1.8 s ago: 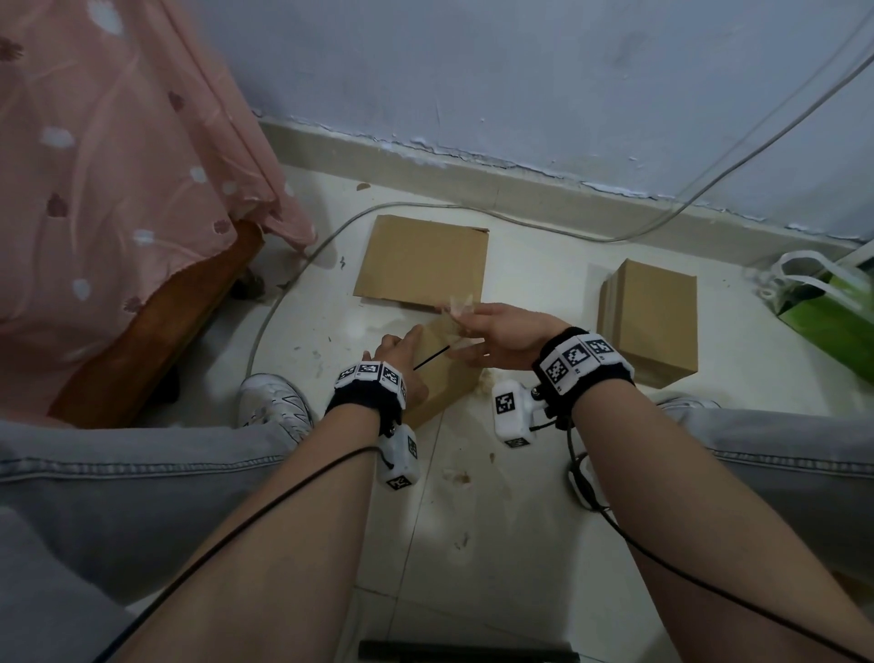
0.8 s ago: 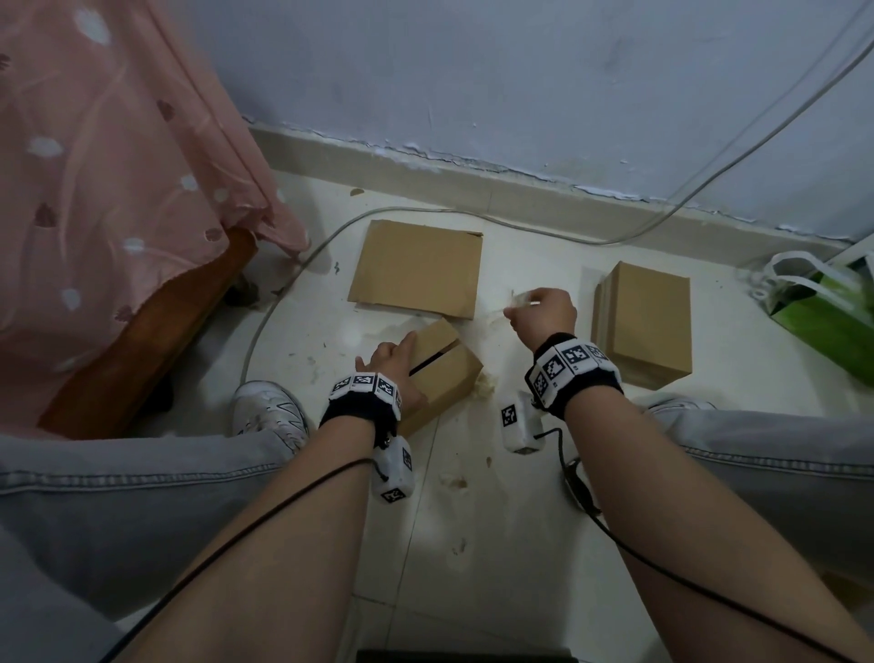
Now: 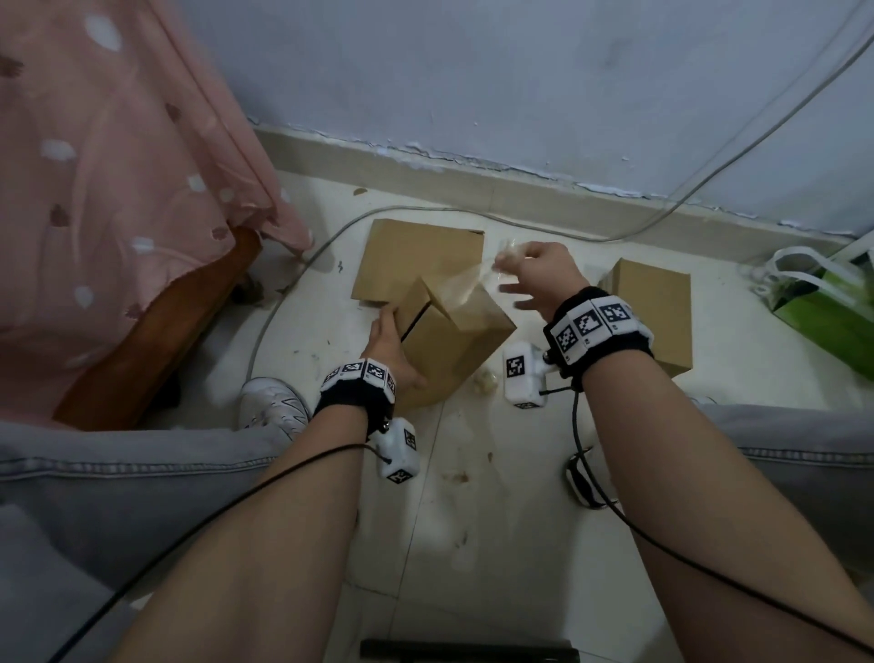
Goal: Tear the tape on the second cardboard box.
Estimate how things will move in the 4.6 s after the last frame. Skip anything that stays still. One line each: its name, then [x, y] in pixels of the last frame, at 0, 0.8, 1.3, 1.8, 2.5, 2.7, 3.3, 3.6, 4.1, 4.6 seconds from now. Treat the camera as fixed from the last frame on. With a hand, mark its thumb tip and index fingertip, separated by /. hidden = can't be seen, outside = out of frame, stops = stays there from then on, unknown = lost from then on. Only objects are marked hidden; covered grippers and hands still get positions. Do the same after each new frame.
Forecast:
small brown cardboard box: [448, 339] [451, 347] [446, 342] [416, 349] [438, 346] [431, 347] [426, 343] [439, 336] [438, 347] [438, 350]
strip of clear tape: [475, 278] [475, 287] [512, 272] [594, 232] [546, 202] [562, 218] [531, 254] [504, 252] [482, 243] [516, 289]
left hand: [426, 382]/[393, 306] [453, 362]/[411, 292] [442, 363]/[400, 294] [401, 380]/[369, 315] [439, 380]/[409, 301] [428, 378]/[399, 301] [403, 387]/[370, 311] [438, 364]/[383, 297] [442, 364]/[417, 312] [427, 356]/[418, 299]
right hand: [497, 259]/[500, 263] [490, 290]/[494, 268] [535, 276]/[519, 270] [586, 250]/[578, 245] [531, 191]/[478, 240] [547, 203]/[492, 256] [528, 269]/[537, 260] [509, 267]/[522, 258] [481, 250]/[483, 250] [518, 297]/[528, 299]

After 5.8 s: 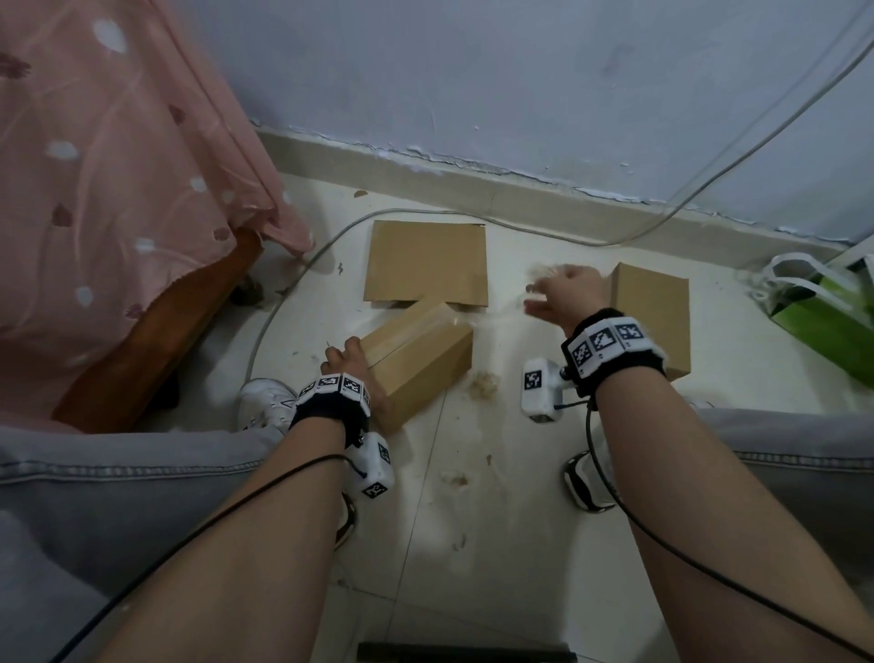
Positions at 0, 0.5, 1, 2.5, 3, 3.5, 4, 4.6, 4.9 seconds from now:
small brown cardboard box: [412, 360] [395, 360] [389, 357] [405, 347] [419, 344] [396, 366] [408, 359] [399, 364] [399, 362]
strip of clear tape: [537, 275] hidden hidden [476, 375] hidden hidden hidden hidden hidden
left hand: [387, 410]/[357, 351] [373, 407]/[334, 359] [385, 411]/[330, 364] [399, 406]/[354, 359] [406, 360]/[358, 306] [412, 372]/[368, 304] [423, 382]/[378, 323] stops

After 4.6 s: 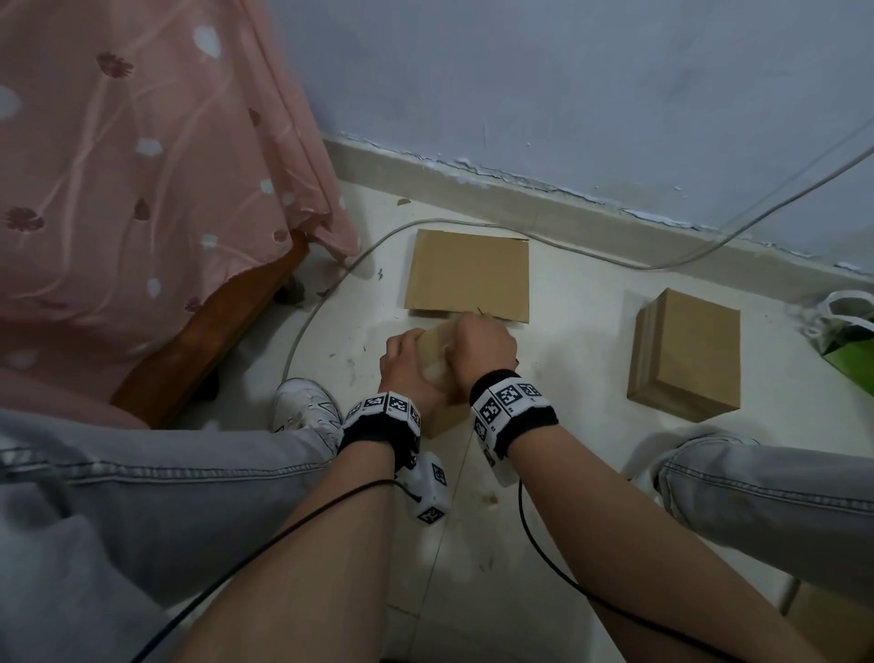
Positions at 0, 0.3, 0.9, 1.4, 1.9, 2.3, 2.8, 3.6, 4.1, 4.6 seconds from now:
small brown cardboard box: [441, 376] [442, 374] [439, 375] [440, 376] [459, 369] [442, 354] [448, 357] [459, 360] [452, 360] [449, 362]
strip of clear tape: hidden hidden hidden hidden hidden hidden [479, 345] [518, 326] [488, 332] [490, 330]
left hand: [459, 388]/[422, 333] [461, 392]/[422, 334] [460, 392]/[423, 335] [442, 383]/[423, 334] [462, 397]/[419, 335] [426, 397]/[400, 330] [428, 398]/[406, 305] [422, 399]/[396, 323] [452, 404]/[432, 316] [483, 403]/[451, 312]
right hand: [459, 345]/[463, 339] [443, 349]/[459, 350] [456, 341]/[454, 350] [451, 356]/[451, 335] [550, 311]/[550, 282] [526, 280]/[510, 285] [472, 349]/[472, 353] [531, 318]/[541, 310] [501, 317]/[487, 335] [494, 321]/[479, 326]

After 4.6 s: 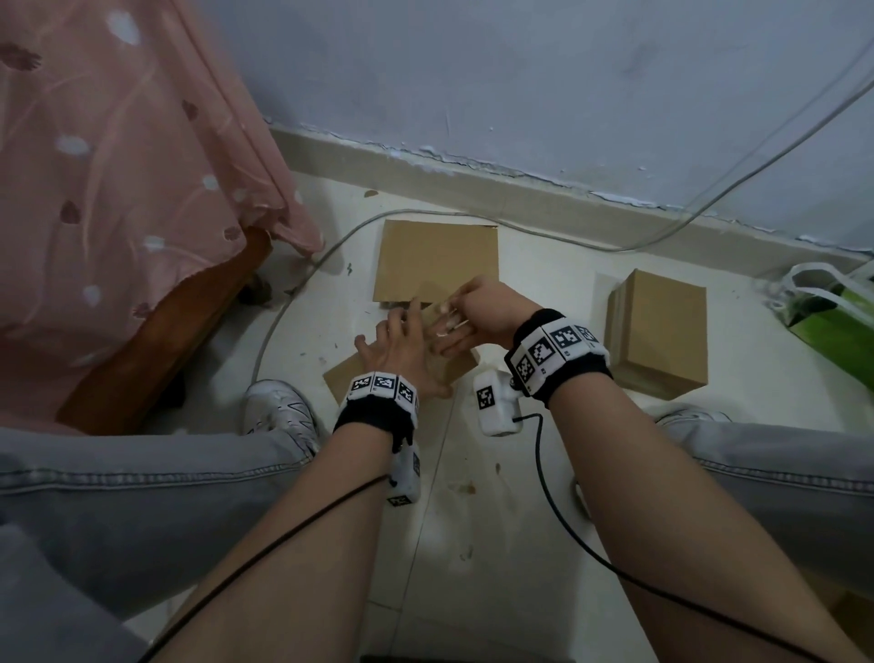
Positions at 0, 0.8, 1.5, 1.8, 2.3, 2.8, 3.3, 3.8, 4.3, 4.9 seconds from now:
small brown cardboard box: [417, 355] [407, 354] [412, 342] [414, 338] stops
strip of clear tape: [440, 321] [470, 298] [498, 330] [490, 349] [488, 353] [484, 361] [487, 349] stops
left hand: [452, 395]/[416, 304] [425, 378]/[378, 313] [410, 365]/[365, 291] [413, 359]/[367, 287] [419, 358]/[377, 285] [420, 358]/[377, 285] [419, 359]/[374, 284] [419, 358]/[375, 285] [419, 358]/[375, 285] [413, 367]/[373, 292]
right hand: [457, 312]/[442, 317] [531, 271]/[518, 276] [518, 330]/[521, 335] [510, 364]/[511, 370] [506, 374]/[501, 380] [485, 383]/[491, 390] [500, 376]/[504, 367] [511, 373]/[506, 374] [508, 371]/[502, 374] [527, 363]/[522, 368]

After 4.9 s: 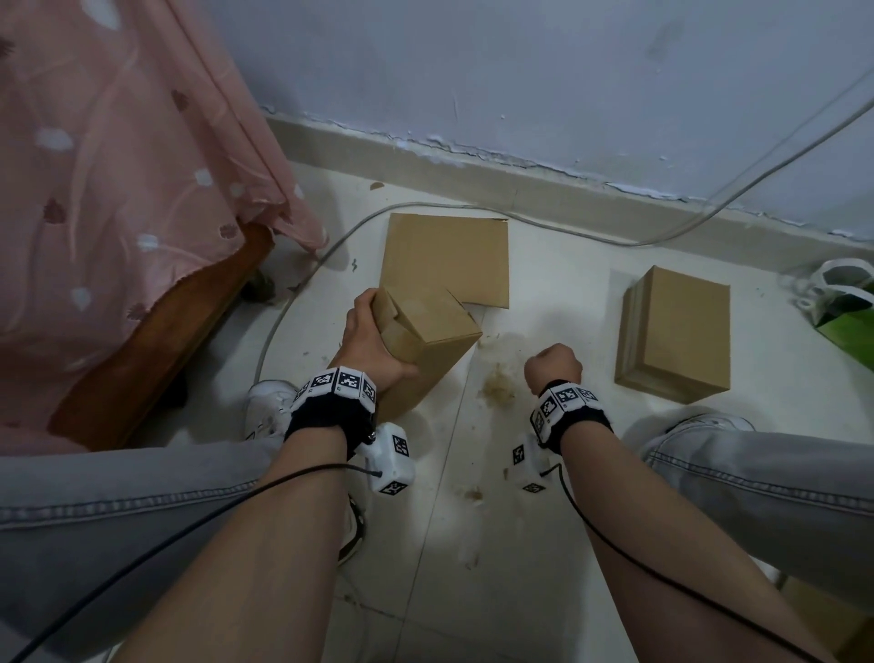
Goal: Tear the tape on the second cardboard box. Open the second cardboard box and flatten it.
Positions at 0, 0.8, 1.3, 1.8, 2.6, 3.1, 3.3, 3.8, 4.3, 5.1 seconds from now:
small brown cardboard box: [425, 343] [426, 345] [418, 349] [422, 351] [430, 319] [427, 329] [424, 328] [446, 325] [437, 315] [428, 315]
left hand: [418, 371]/[376, 292] [411, 298]/[349, 304] [408, 306]/[376, 310] [403, 305]/[396, 330] [389, 325]/[335, 254] [384, 337]/[361, 339] [357, 322]/[357, 327] [414, 315]/[389, 314] [396, 368]/[355, 281] [400, 299]/[379, 305]
right hand: [537, 365]/[533, 370] [449, 309]/[460, 327] [428, 317]/[442, 346] [397, 373]/[434, 347] [461, 286]/[463, 295] [442, 290]/[442, 285] [451, 321]/[528, 250] [508, 309]/[518, 305] [518, 306]/[507, 308] [475, 281]/[481, 315]

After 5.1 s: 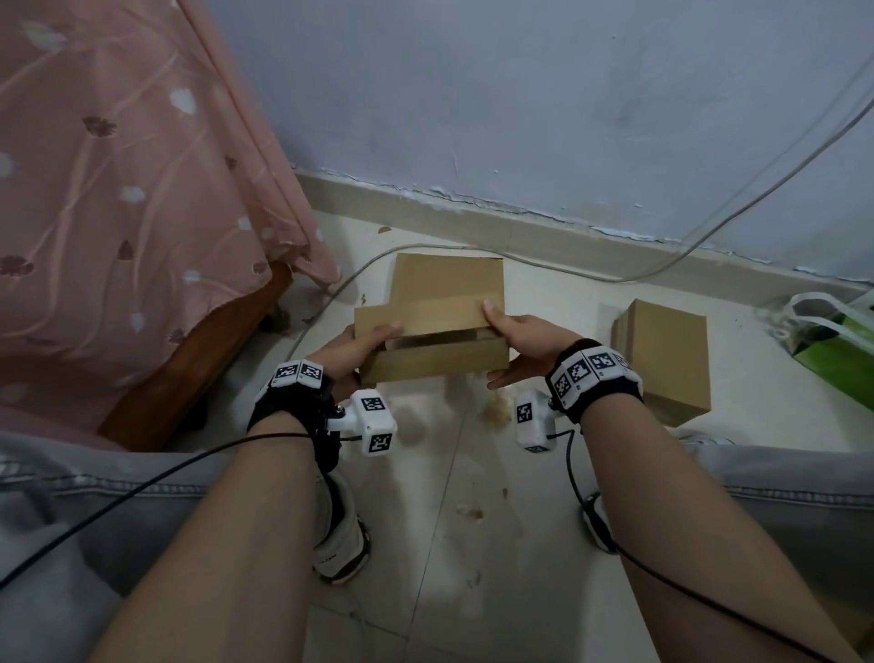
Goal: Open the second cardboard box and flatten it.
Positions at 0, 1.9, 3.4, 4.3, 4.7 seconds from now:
small brown cardboard box: [432, 339] [438, 342] [430, 315] [444, 317] [433, 340]
left hand: [408, 324]/[389, 331] [374, 328]/[370, 349] [399, 321]/[381, 321] [325, 319]/[363, 344] [411, 358]/[411, 373]
right hand: [472, 308]/[478, 340] [514, 333]/[502, 332] [506, 292]/[510, 324] [524, 349]/[524, 345] [491, 372]/[494, 366]

